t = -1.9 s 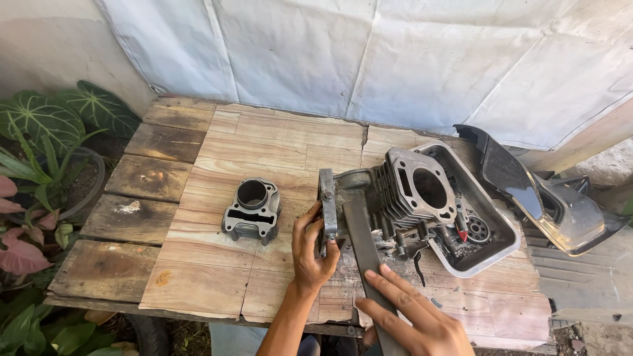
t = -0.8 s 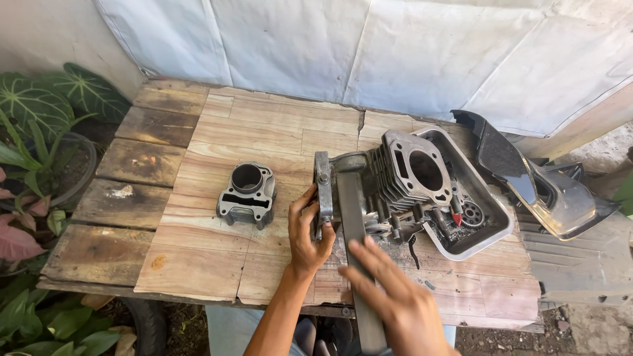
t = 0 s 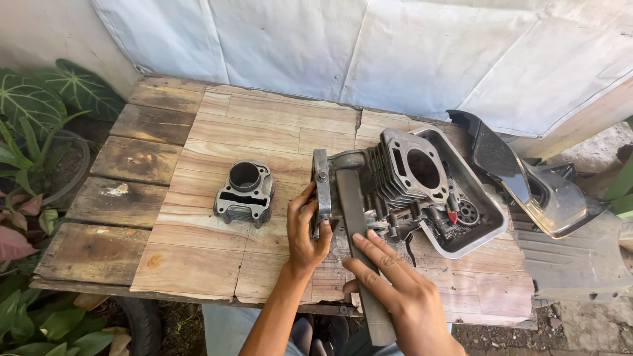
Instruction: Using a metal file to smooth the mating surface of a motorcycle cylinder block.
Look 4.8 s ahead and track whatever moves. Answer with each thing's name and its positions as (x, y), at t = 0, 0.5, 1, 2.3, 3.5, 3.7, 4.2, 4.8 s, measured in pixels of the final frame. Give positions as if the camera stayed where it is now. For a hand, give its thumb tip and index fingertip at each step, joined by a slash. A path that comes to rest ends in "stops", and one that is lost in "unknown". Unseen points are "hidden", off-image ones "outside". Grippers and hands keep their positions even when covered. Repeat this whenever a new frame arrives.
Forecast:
long flat metal file: (363, 249) (373, 257) (366, 257) (373, 250) (356, 266) (353, 233) (347, 242) (348, 249)
left hand: (330, 220)/(320, 197) (330, 219)/(319, 197) (330, 221)/(319, 198) (316, 212)/(303, 179) (317, 161)/(326, 148) stops
right hand: (356, 292)/(346, 262) (365, 296)/(356, 274) (361, 300)/(348, 276) (363, 290)/(355, 271) (346, 317)/(344, 296) (349, 276)/(335, 253) (341, 287)/(331, 263) (342, 293)/(329, 271)

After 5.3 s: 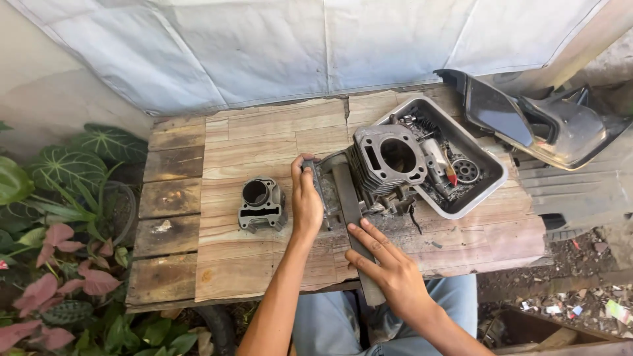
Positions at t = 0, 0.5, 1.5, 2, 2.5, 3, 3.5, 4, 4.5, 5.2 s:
long flat metal file: (356, 231) (355, 233) (349, 229) (346, 253) (344, 244) (337, 228) (342, 242) (351, 253) (347, 247) (354, 248)
right hand: (354, 269)/(346, 253) (359, 266)/(348, 257) (347, 266)/(336, 257) (349, 294)/(337, 283) (346, 286)/(334, 275) (338, 270)/(327, 260) (336, 278)/(329, 271) (357, 297)/(342, 281) (351, 291)/(338, 279) (360, 292)/(348, 278)

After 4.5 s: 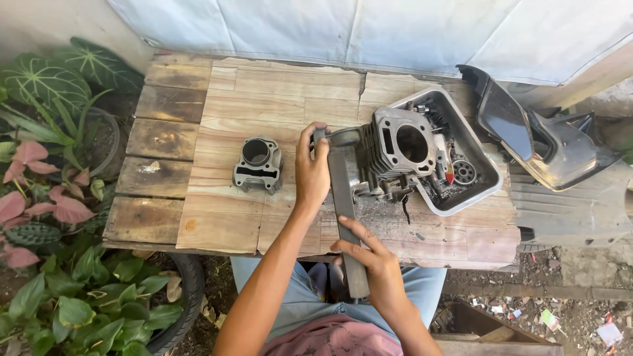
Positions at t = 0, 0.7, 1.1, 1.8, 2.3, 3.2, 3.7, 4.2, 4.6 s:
long flat metal file: (347, 222) (354, 224) (353, 212) (347, 226) (362, 217) (354, 213) (351, 207) (348, 214) (349, 216)
right hand: (344, 265)/(333, 252) (352, 267)/(343, 251) (349, 250)/(339, 238) (345, 263)/(334, 253) (361, 251)/(346, 240) (352, 247)/(337, 236) (354, 241)/(335, 230) (341, 251)/(331, 235) (344, 252)/(332, 237)

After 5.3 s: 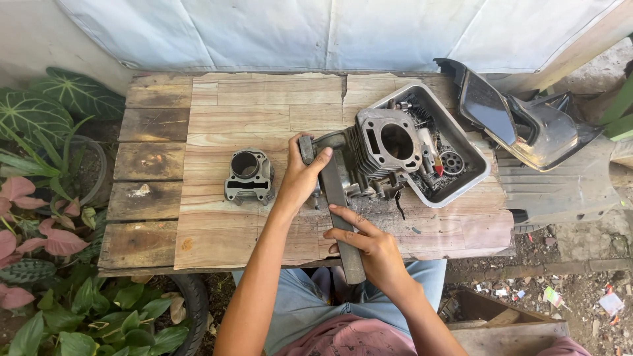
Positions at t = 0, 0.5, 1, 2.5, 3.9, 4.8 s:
long flat metal file: (340, 215) (342, 216) (352, 211) (351, 215) (354, 238) (346, 221)
left hand: (338, 148)/(315, 135) (328, 151)/(313, 135) (317, 145)/(306, 133) (313, 146)/(306, 135) (312, 147)/(306, 135) (307, 148)/(306, 135)
right hand: (327, 245)/(322, 236) (386, 237)/(358, 216) (359, 222)/(363, 187) (355, 228)/(359, 190) (360, 254)/(360, 216) (352, 236)/(352, 198)

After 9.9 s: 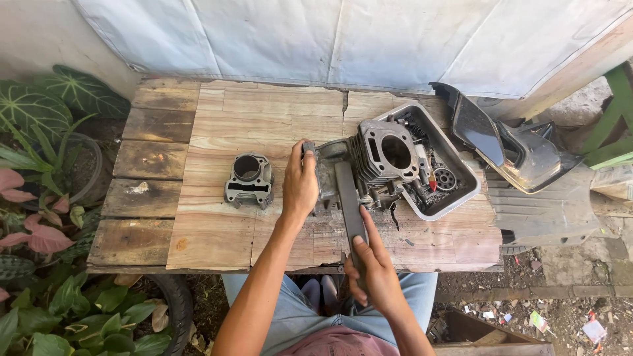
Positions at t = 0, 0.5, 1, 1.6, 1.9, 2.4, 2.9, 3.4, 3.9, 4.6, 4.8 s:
long flat metal file: (354, 226) (355, 224) (349, 219) (345, 218) (342, 225) (346, 223) (345, 226) (340, 227) (336, 228) (347, 228) (349, 227)
right hand: (359, 240)/(362, 206) (359, 236)/(362, 202) (355, 231)/(358, 199) (347, 230)/(353, 196) (344, 238)/(353, 202) (348, 235)/(354, 201) (349, 237)/(355, 202) (344, 240)/(348, 205) (341, 244)/(345, 209) (350, 241)/(357, 206) (353, 240)/(358, 207)

